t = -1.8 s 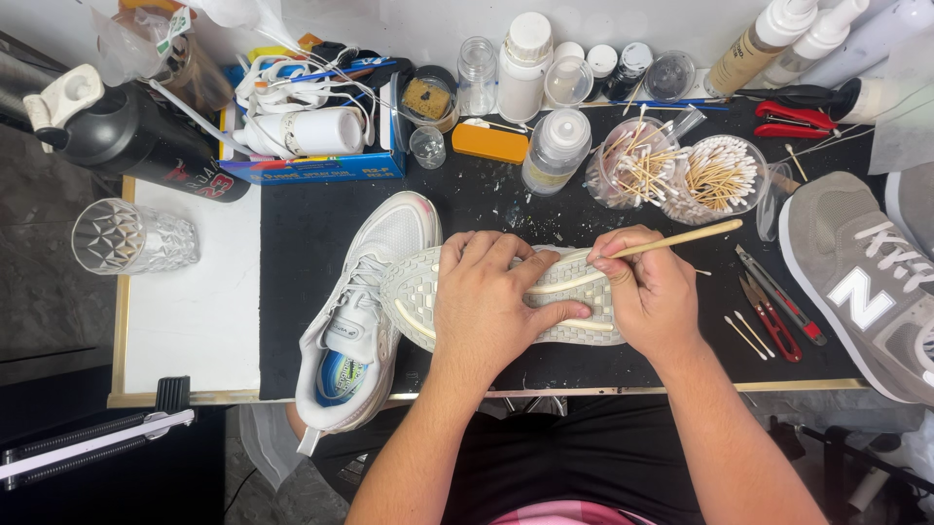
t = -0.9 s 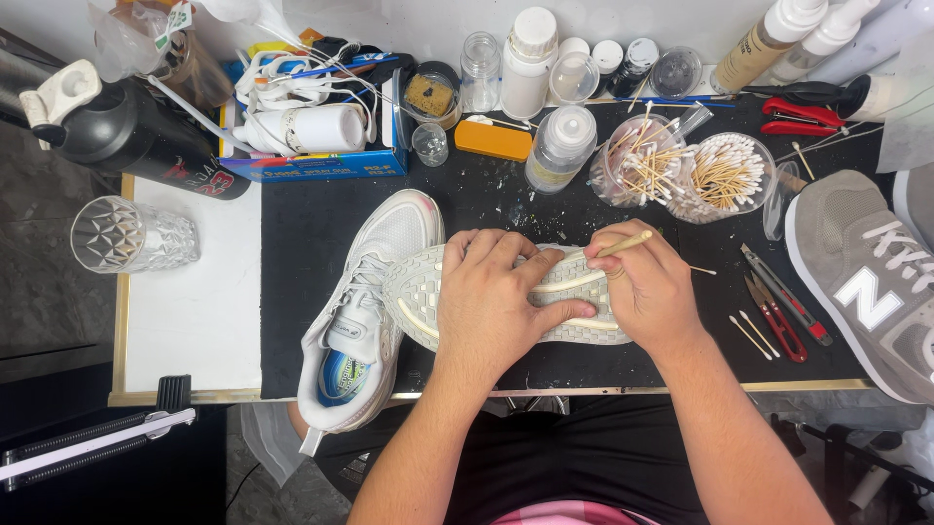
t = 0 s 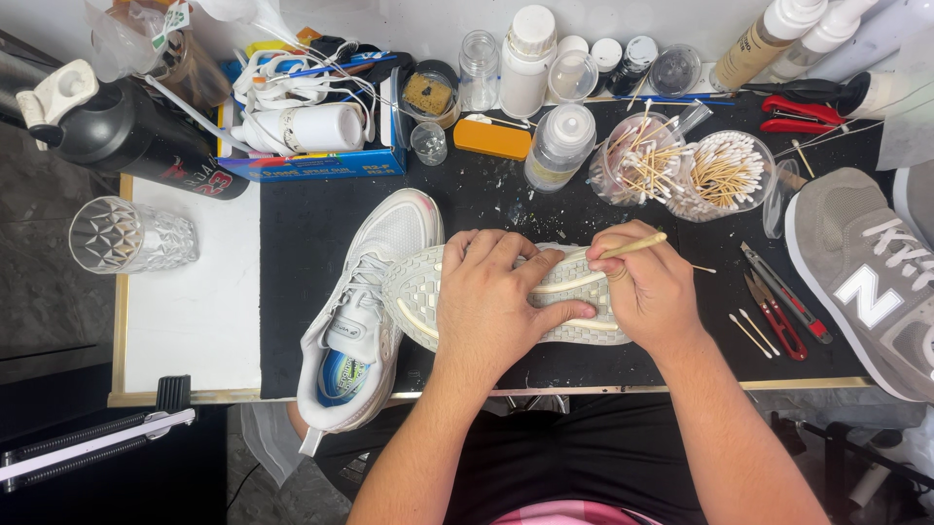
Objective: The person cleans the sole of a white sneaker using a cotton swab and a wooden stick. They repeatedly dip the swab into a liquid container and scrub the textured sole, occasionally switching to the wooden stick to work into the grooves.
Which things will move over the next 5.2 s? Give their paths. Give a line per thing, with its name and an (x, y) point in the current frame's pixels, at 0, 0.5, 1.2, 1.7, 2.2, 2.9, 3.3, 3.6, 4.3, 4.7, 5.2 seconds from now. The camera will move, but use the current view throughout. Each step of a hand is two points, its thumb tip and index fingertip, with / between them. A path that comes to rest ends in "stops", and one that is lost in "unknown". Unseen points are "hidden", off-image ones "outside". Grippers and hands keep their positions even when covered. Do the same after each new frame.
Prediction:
wooden stick with metal tip: (630, 246) (632, 241) (641, 243) (681, 321) (692, 306) (691, 301) (710, 264) (690, 242) (643, 250) (638, 250) (650, 250)
right hand: (607, 255)/(599, 255) (605, 255)/(598, 258) (597, 254)/(595, 253) (612, 282)/(632, 283) (612, 273)/(628, 271) (607, 272)/(628, 269) (621, 267)/(656, 230) (612, 263)/(630, 218) (600, 262)/(584, 238) (606, 270)/(582, 246) (598, 259)/(594, 248)

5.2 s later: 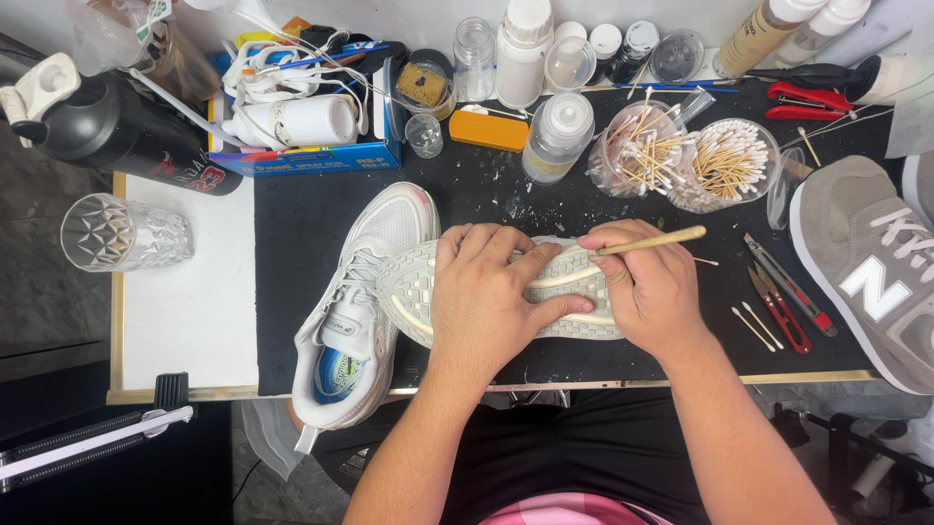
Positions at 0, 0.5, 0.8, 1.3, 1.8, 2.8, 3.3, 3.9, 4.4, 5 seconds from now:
wooden stick with metal tip: (649, 242) (656, 238) (664, 241) (677, 246) (682, 250) (675, 251) (688, 243) (685, 249) (723, 226) (712, 268)
left hand: (590, 310)/(551, 248) (590, 311)/(551, 249) (588, 311)/(552, 249) (591, 311)/(552, 247) (591, 311)/(552, 249) (590, 312)/(553, 250) (590, 312)/(551, 250) (590, 312)/(552, 251) (587, 294)/(574, 248) (596, 265)/(596, 247)
right hand: (596, 252)/(591, 241) (598, 250)/(596, 242) (599, 250)/(599, 242) (603, 246)/(604, 245) (605, 247)/(606, 246) (599, 254)/(602, 251) (606, 255)/(611, 247) (601, 257)/(606, 250) (626, 253)/(637, 239) (610, 264)/(613, 253)

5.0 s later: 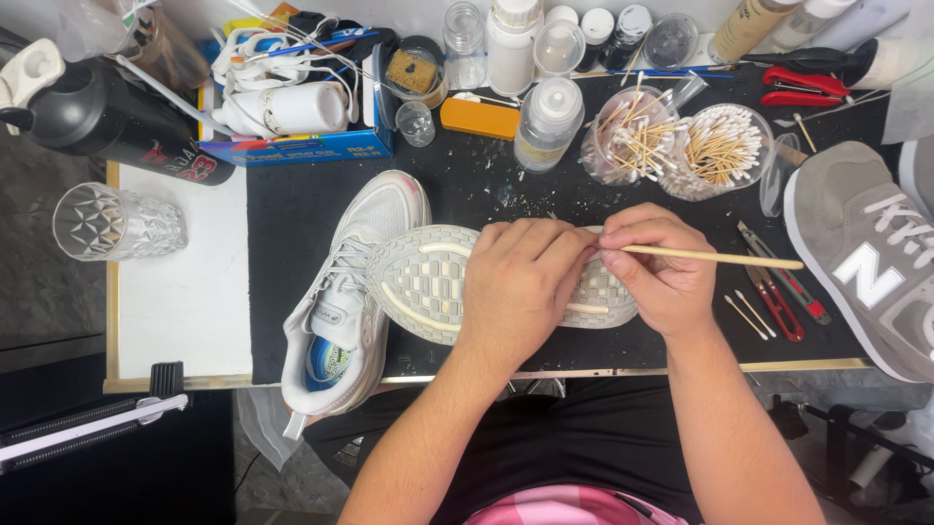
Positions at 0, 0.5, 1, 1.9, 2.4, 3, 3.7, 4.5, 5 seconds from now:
wooden stick with metal tip: (702, 255) (806, 209) (745, 223) (732, 216) (720, 209) stops
used cotton swab: (697, 248) (697, 248) (704, 247) (693, 159) hidden hidden hidden hidden hidden
fresh cotton swab: hidden hidden hidden hidden hidden hidden (696, 108) (653, 99) (654, 118)
left hand: (591, 255)/(591, 237) (577, 249)/(566, 244) (572, 252)/(560, 246) (573, 254)/(560, 248) (570, 252)/(558, 246) (575, 251)/(562, 245) (570, 247)/(557, 241) (567, 217)/(548, 202) (568, 107)/(558, 74)
right hand: (607, 255)/(610, 243) (734, 214)/(726, 209) (717, 243)/(722, 230) (681, 175)/(682, 156) (706, 139)/(709, 122) (696, 161)/(709, 147) (697, 97)/(723, 105) (659, 88)/(676, 108) (673, 108)/(681, 128)

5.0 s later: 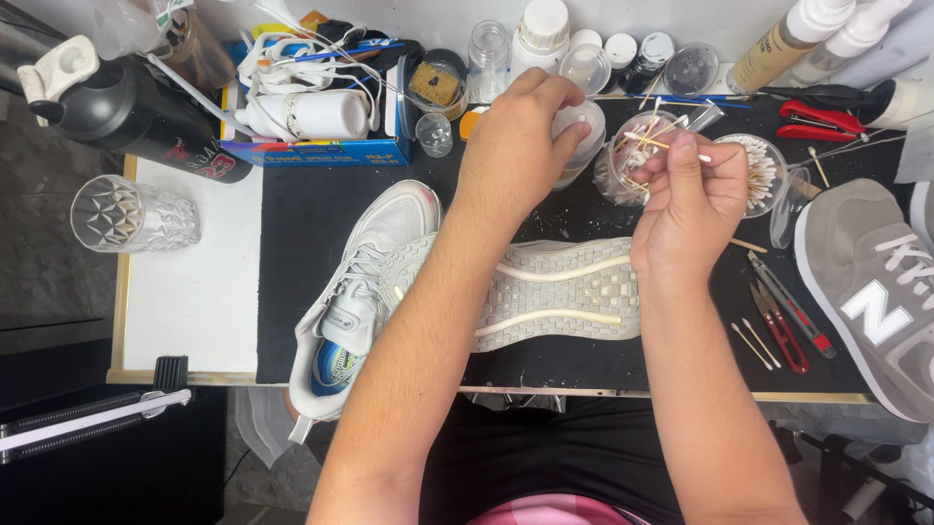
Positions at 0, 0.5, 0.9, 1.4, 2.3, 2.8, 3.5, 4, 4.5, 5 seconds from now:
fresh cotton swab: (667, 146) (654, 146) (642, 145) (628, 139) (632, 248) (623, 262) (622, 269) stops
left hand: (584, 131)/(575, 99) (585, 141)/(577, 106) (586, 141)/(575, 109) (587, 136)/(579, 92) (558, 279)/(554, 265) stops
right hand: (685, 138)/(692, 157) (662, 140)/(680, 155) (643, 143)/(668, 158) (630, 137)/(653, 153) (643, 240)/(665, 235) (617, 263)/(639, 249) (611, 270)/(633, 263) (609, 272)/(632, 268) (606, 273)/(629, 270) (603, 269)/(625, 264)

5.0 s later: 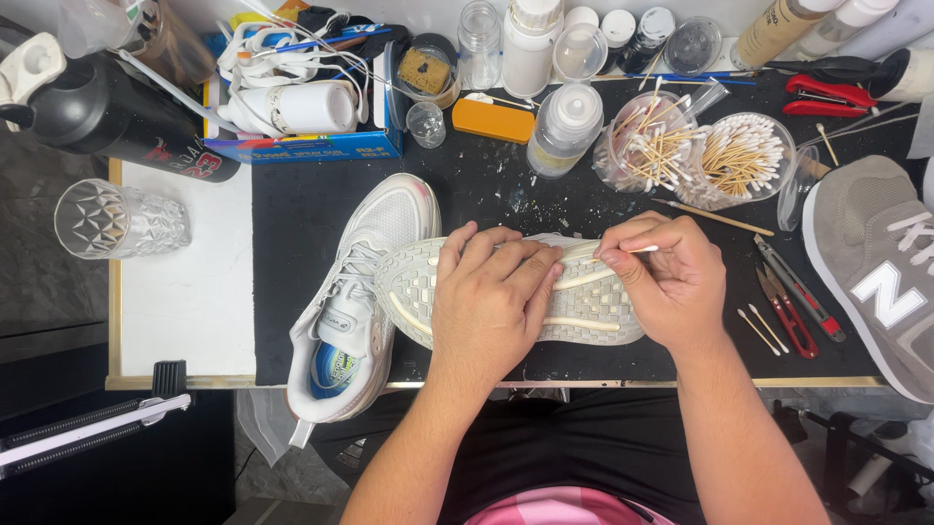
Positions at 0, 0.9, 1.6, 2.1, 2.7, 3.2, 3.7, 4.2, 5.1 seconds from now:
fresh cotton swab: (620, 254) (621, 256) (594, 252) (599, 262) (615, 255) (615, 255) (624, 261) stops
right hand: (605, 253)/(628, 247) (593, 255)/(618, 253) (583, 254)/(585, 247) (590, 253)/(590, 252) (590, 253)/(596, 253) (589, 256)/(599, 251) (600, 256)/(609, 255) (603, 251)/(611, 251) (598, 258)/(611, 256)

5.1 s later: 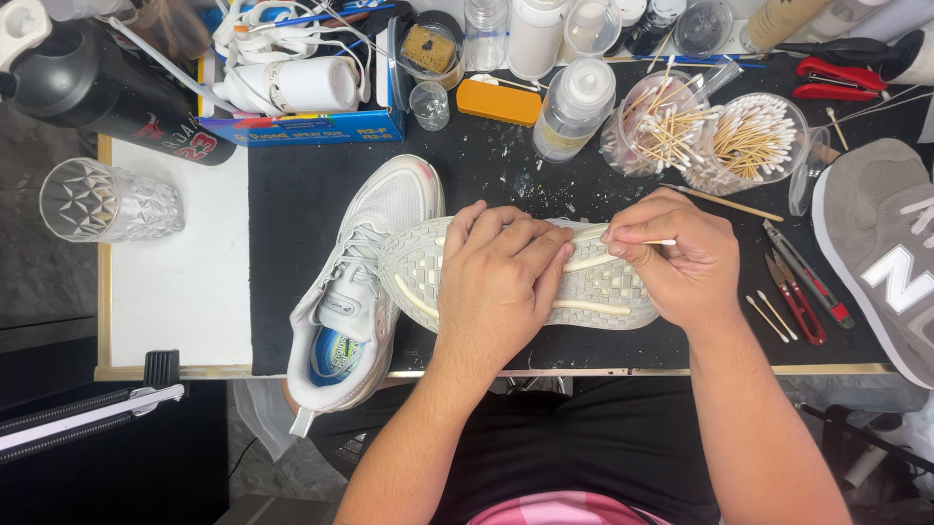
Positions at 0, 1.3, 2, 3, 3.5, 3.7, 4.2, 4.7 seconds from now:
right hand: (606, 241)/(620, 238) (601, 249)/(615, 245) (597, 254)/(613, 251) (623, 240)/(640, 230) (610, 239)/(626, 232) (607, 243)/(621, 235) (610, 236)/(623, 231) (611, 233)/(623, 227)

